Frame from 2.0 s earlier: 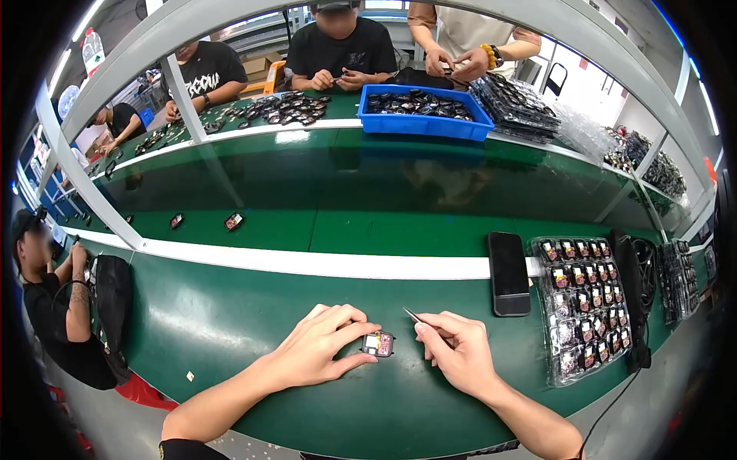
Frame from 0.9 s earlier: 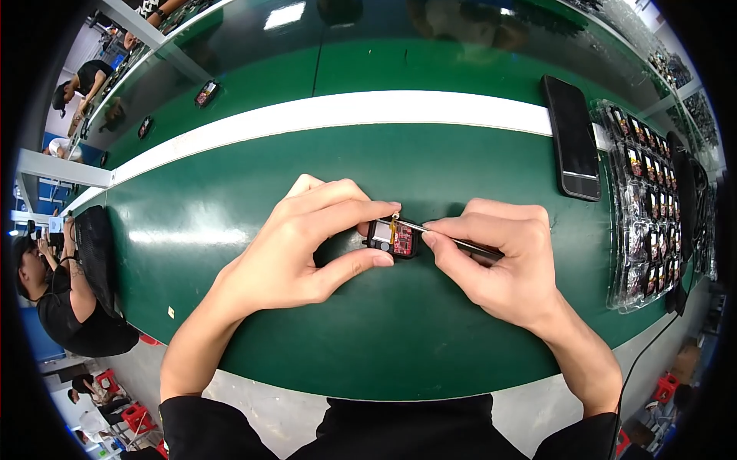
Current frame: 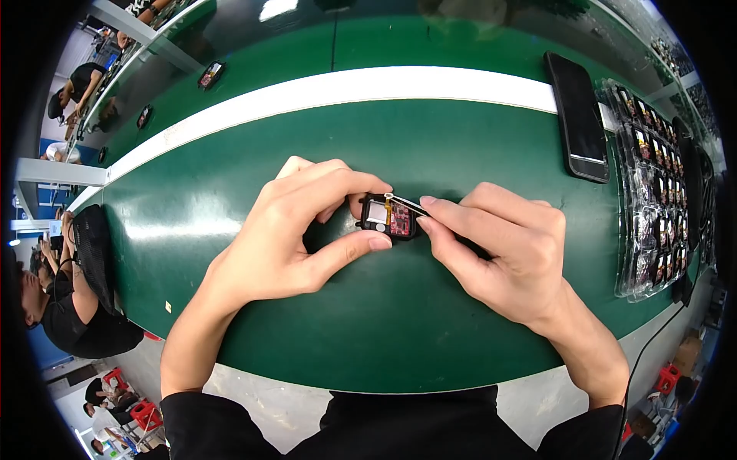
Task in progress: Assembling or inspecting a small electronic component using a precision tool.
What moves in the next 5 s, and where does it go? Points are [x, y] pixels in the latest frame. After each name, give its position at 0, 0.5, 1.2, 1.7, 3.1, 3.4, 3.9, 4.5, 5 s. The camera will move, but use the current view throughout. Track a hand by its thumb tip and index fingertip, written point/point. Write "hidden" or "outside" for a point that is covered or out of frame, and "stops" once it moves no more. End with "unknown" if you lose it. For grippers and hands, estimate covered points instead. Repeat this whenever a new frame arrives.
metal tweezers: [432, 216] [445, 222] [443, 226] [442, 231] [441, 224] [417, 226] [584, 234] [655, 192] [498, 179]
black watch module with red circuit board: [388, 216] [382, 224] [378, 230] [378, 233] [398, 229] [395, 233] [556, 229] [640, 182] [650, 188]
black watch module with red circuit board: [211, 76] [211, 76] [211, 76] [211, 76] [211, 76] [211, 76] [211, 76] [357, 83] [399, 206]
left hand: [372, 252]/[383, 192] [364, 261]/[381, 199] [361, 262]/[381, 204] [365, 262]/[378, 209] [383, 263]/[402, 195] [365, 260]/[398, 192] [317, 93]/[304, 44] [353, 103]/[360, 63] [401, 249]/[421, 171]
right hand: [435, 221]/[429, 203] [440, 220]/[434, 211] [439, 223]/[434, 219] [438, 232]/[427, 221] [411, 255]/[419, 204] [396, 258]/[406, 209] [547, 256]/[582, 214] [636, 190]/[652, 187] [483, 187]/[477, 174]

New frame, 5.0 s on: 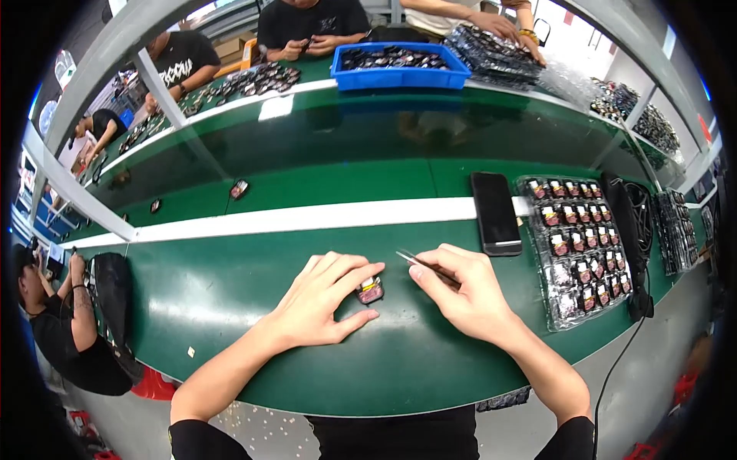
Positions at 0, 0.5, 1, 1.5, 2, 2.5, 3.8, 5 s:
metal tweezers: [427, 267] [408, 295] [408, 308] [409, 306] [402, 309] [406, 312] [407, 316] [483, 271]
black watch module with red circuit board: [370, 290] [363, 294] [367, 304] [368, 302] [365, 306] [363, 309] [363, 312] [474, 274]
black watch module with red circuit board: [238, 189] [238, 189] [238, 189] [238, 189] [238, 189] [238, 189] [238, 189] [322, 177]
left hand: [372, 318]/[382, 268] [363, 321]/[367, 280] [364, 333]/[370, 292] [365, 332]/[367, 290] [358, 336]/[364, 296] [360, 331]/[366, 297] [358, 336]/[364, 301] [327, 204]/[319, 175]
right hand: [416, 272]/[415, 266] [404, 298]/[400, 288] [403, 311]/[400, 305] [407, 308]/[404, 299] [402, 309]/[398, 300] [402, 312]/[397, 305] [406, 315]/[400, 308] [467, 291]/[481, 262]

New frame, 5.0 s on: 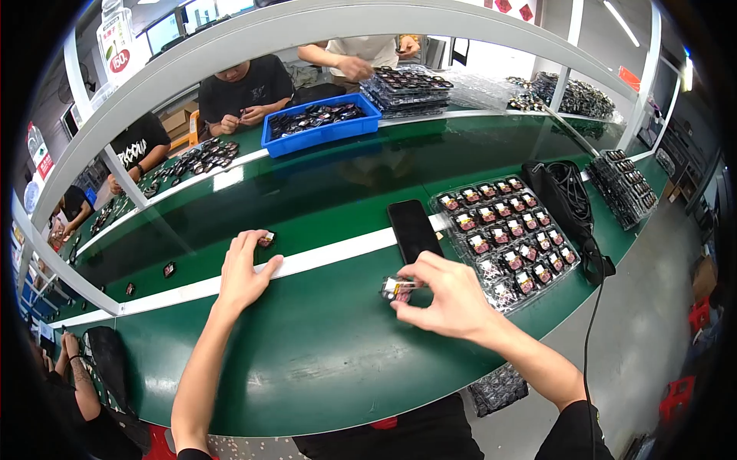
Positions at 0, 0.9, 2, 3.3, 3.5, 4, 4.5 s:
metal tweezers: [409, 285] [459, 249] [357, 324] [346, 325] [353, 325] stops
black watch module with red circuit board: [397, 289] hidden [494, 265] stops
black watch module with red circuit board: [266, 238] [320, 321] [317, 324] [316, 327] stops
left hand: [277, 260]/[265, 236] [331, 345]/[323, 306] [325, 353]/[321, 318] [318, 354]/[316, 319] [318, 357]/[318, 323] stops
right hand: [400, 304]/[405, 278] [446, 255]/[446, 243] [355, 326]/[349, 322] [351, 325]/[343, 319] [351, 326]/[346, 323] stops

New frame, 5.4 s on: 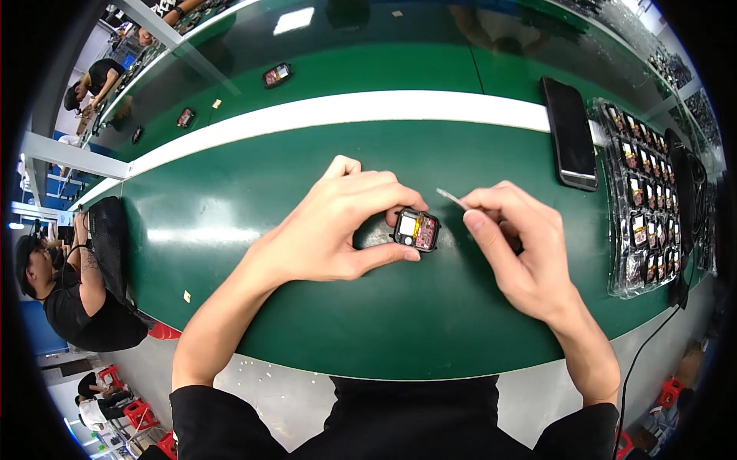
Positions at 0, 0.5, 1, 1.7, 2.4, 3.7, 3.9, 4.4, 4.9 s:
metal tweezers: [463, 205] [447, 236] [645, 280] hidden hidden hidden hidden [660, 288] [666, 303]
black watch module with red circuit board: [416, 230] [435, 235] [636, 269] [637, 273] [637, 273] [637, 273] [637, 273] [637, 273] hidden
black watch module with red circuit board: [276, 76] [276, 76] [276, 76] hidden hidden [339, 79] [343, 79] [343, 75] [339, 82]
clear plastic compartment tray: hidden [541, 353] [541, 353] [537, 319] [518, 309] hidden hidden [651, 173] [644, 200]
left hand: [404, 261]/[422, 211] [388, 254]/[423, 198] [323, 79]/[316, 47] [301, 57]/[299, 50] [290, 56]/[287, 46] [337, 87]/[338, 72] [345, 90]/[345, 75] stops
right hand: [465, 225]/[464, 206] [436, 257]/[449, 219] [623, 273]/[644, 262] [509, 341]/[506, 350] [503, 336]/[501, 343] unknown

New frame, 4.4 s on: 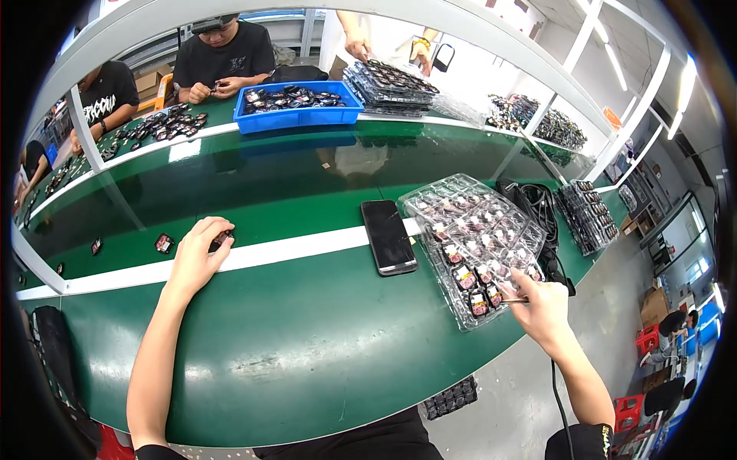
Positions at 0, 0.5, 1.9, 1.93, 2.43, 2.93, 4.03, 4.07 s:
metal tweezers: [516, 300] [523, 306] [455, 278] [456, 278] [321, 318] [310, 307] [297, 316] [296, 316]
black watch module with red circuit board: [221, 238] [218, 243] [261, 316] [263, 317] [270, 313] [269, 316] [274, 321] [274, 321]
clear plastic compartment tray: [472, 228] [474, 250] stops
left hand: [228, 241]/[228, 229] [226, 244]/[224, 230] [276, 334]/[274, 301] [274, 335]/[275, 302] [277, 337]/[274, 297] [269, 342]/[273, 304] [277, 347]/[273, 308] [277, 347]/[273, 308]
right hand: [501, 291]/[516, 270] [502, 316]/[517, 285] [444, 283]/[456, 261] [444, 281]/[457, 259] [335, 315]/[337, 318] [314, 314]/[311, 310] [309, 323]/[302, 312] [309, 323]/[301, 312]

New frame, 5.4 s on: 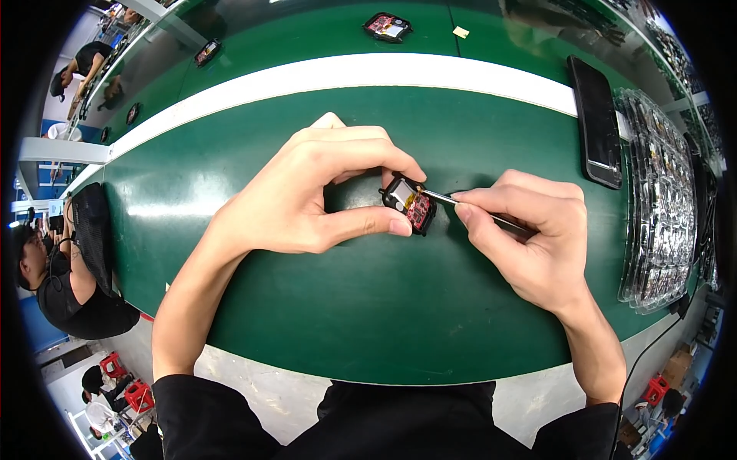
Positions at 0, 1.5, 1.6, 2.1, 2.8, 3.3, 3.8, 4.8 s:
metal tweezers: [472, 210] [483, 201] [483, 172] [455, 203] [688, 199] [674, 169] [466, 185] [468, 206]
black watch module with red circuit board: [409, 204] [415, 200] [419, 196] [426, 205] [678, 193] hidden hidden hidden
black watch module with red circuit board: [387, 26] [387, 26] [387, 26] [387, 26] [487, 40] [409, 185] [405, 179] [406, 194]
left hand: [391, 240]/[414, 181] [409, 232]/[420, 186] [410, 232]/[430, 173] [380, 230]/[432, 163] [482, 57]/[487, 31] [391, 214]/[437, 141] [397, 208]/[405, 148] [396, 232]/[409, 169]
right hand: [469, 211]/[464, 199] [481, 206]/[476, 194] [486, 192]/[483, 180] [428, 232]/[445, 188] [674, 195]/[685, 203] [670, 180]/[661, 168] [458, 194]/[448, 166] [466, 210]/[458, 191]

